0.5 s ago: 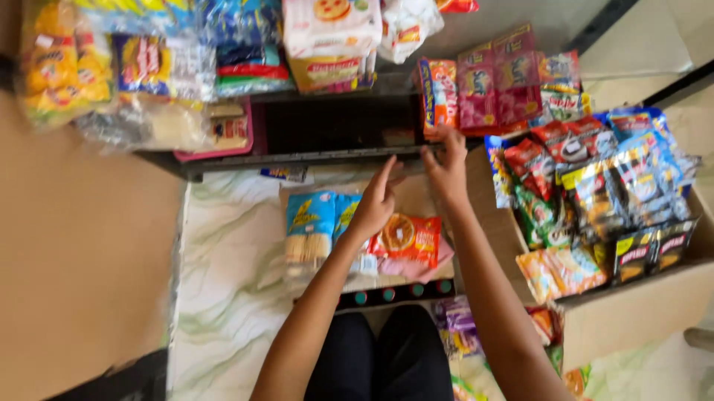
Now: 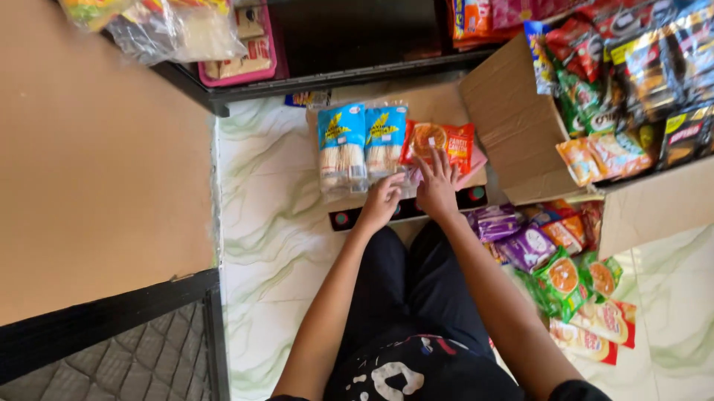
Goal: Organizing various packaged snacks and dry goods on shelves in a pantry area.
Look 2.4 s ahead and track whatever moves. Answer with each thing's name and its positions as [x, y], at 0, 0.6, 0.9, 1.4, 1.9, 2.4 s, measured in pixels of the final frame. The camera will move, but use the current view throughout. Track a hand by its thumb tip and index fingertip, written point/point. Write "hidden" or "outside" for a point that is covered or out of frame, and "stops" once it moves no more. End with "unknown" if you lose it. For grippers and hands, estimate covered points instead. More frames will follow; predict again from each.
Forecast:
blue and clear misua noodle packet: [341, 147] [344, 145] [342, 151] [366, 191] [378, 238] [367, 225]
left hand: [399, 190]/[402, 174] [341, 174]/[317, 164] [341, 177]/[327, 165] [355, 209]/[348, 185] [352, 216]/[356, 207] [363, 242]/[372, 225]
right hand: [424, 185]/[416, 154] [389, 184]/[380, 167] [369, 198]/[364, 182] [391, 204]/[380, 194] [416, 191]/[403, 191] [404, 196]/[406, 200]

